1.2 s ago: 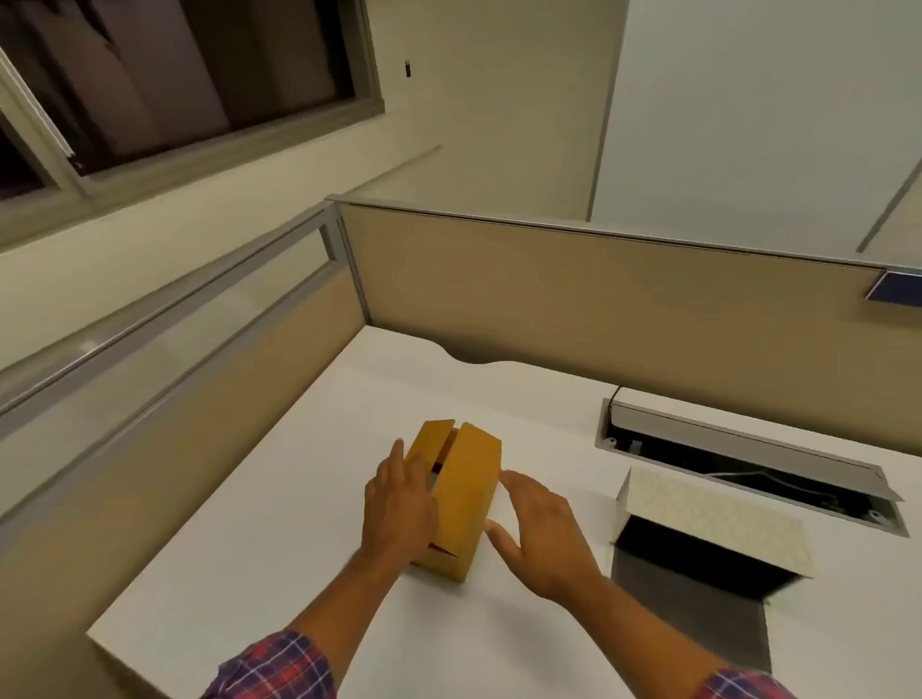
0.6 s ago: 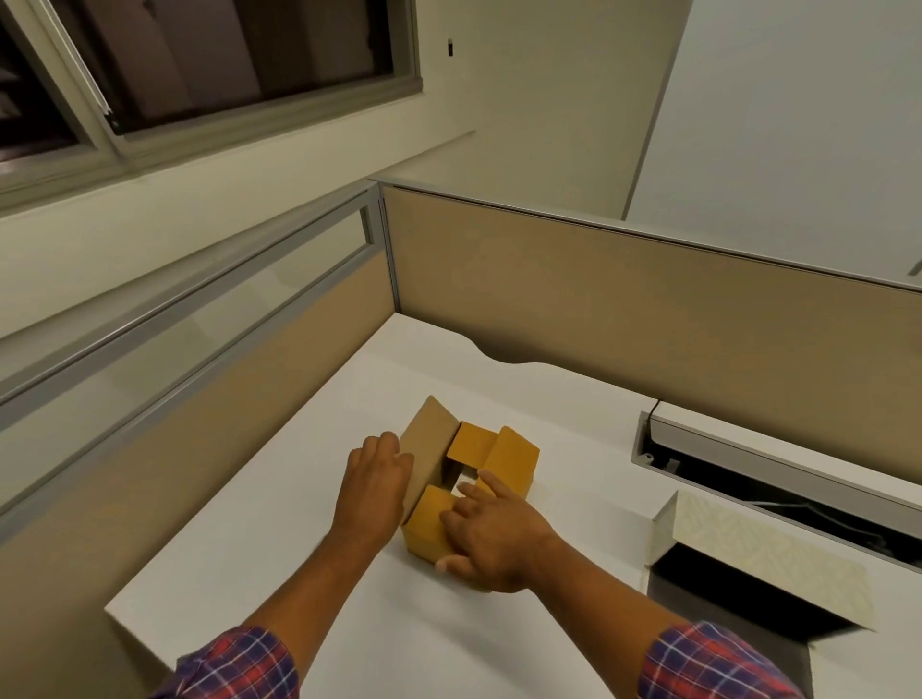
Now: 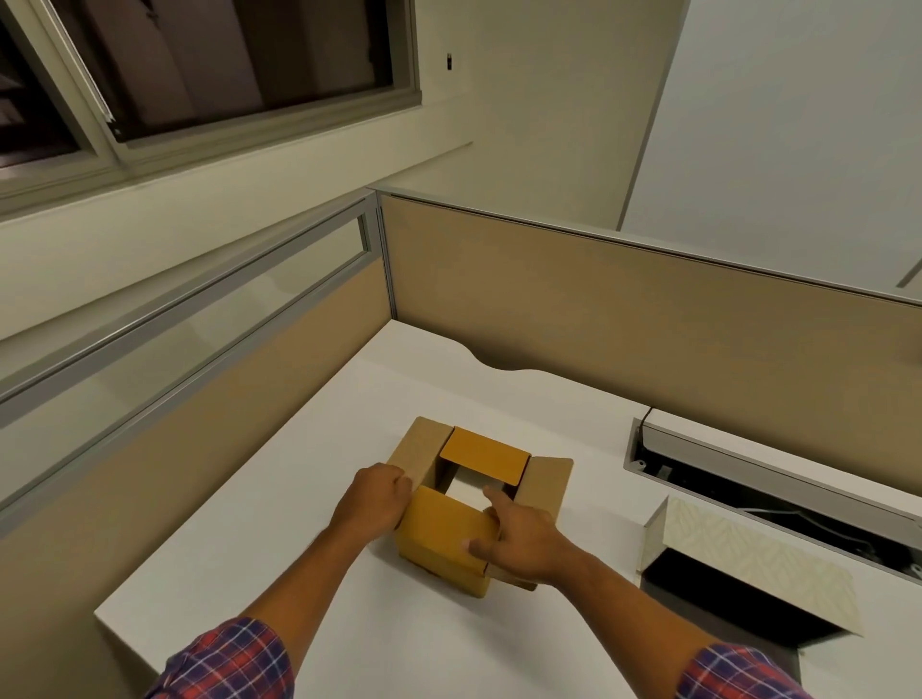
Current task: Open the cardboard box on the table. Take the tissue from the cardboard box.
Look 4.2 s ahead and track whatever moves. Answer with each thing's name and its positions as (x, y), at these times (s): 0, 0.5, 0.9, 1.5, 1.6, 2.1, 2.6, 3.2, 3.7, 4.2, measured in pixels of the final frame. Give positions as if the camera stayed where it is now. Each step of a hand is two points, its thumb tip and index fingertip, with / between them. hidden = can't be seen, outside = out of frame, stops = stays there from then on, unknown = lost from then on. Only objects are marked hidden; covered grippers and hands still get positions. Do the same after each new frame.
yellow cardboard box: (473, 504) (466, 515) (458, 518) (466, 525) (466, 521) (462, 512) (465, 513) (466, 510) (466, 510) (454, 510)
white tissue stack: (470, 491) (470, 491) (470, 491) (470, 491) (470, 491) (474, 498) (484, 504) (486, 507) (489, 506) (479, 504)
left hand: (399, 477)/(394, 506) (417, 556)/(409, 491) (409, 565)/(406, 481) (423, 559)/(408, 480) (438, 543)/(412, 470) (489, 520)/(453, 500) (497, 535)/(455, 508) (497, 534)/(458, 505) (514, 522)/(474, 510) (504, 499)/(483, 503)
right hand: (462, 540)/(484, 490) (470, 514)/(486, 534) (486, 473)/(507, 429) (508, 454)/(514, 447) (507, 458)/(516, 440) (496, 539)/(515, 490) (503, 557)/(521, 515) (497, 583)/(520, 508) stops

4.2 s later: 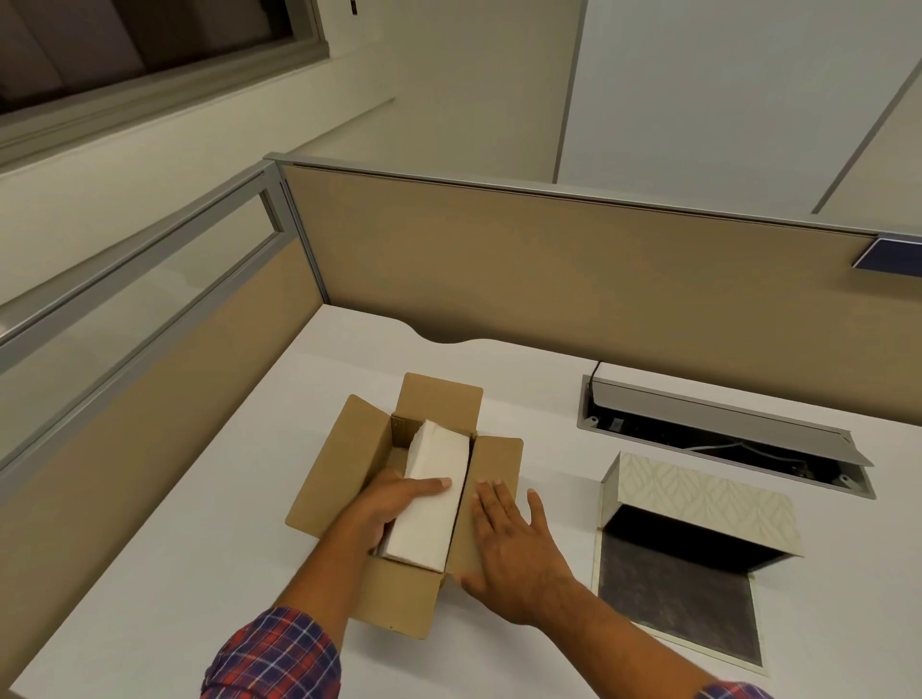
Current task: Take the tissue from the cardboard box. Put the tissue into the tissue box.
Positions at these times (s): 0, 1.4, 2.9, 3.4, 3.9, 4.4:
white tissue stack: (428, 497) (632, 558) (702, 568) (705, 568) (729, 593) (729, 593)
patterned cream tissue box: (694, 536) (694, 536) (694, 536) (694, 536) (711, 521) (715, 567)
left hand: (455, 486)/(437, 490) (562, 500)/(554, 478) (644, 530)/(610, 532) (645, 527)/(609, 531) (625, 525)/(644, 494) (633, 552)/(636, 536)
right hand: (457, 570)/(476, 491) (698, 596)/(737, 562) (766, 567)/(748, 579) (768, 562)/(751, 582) (814, 551)/(795, 543) (827, 611)/(805, 600)

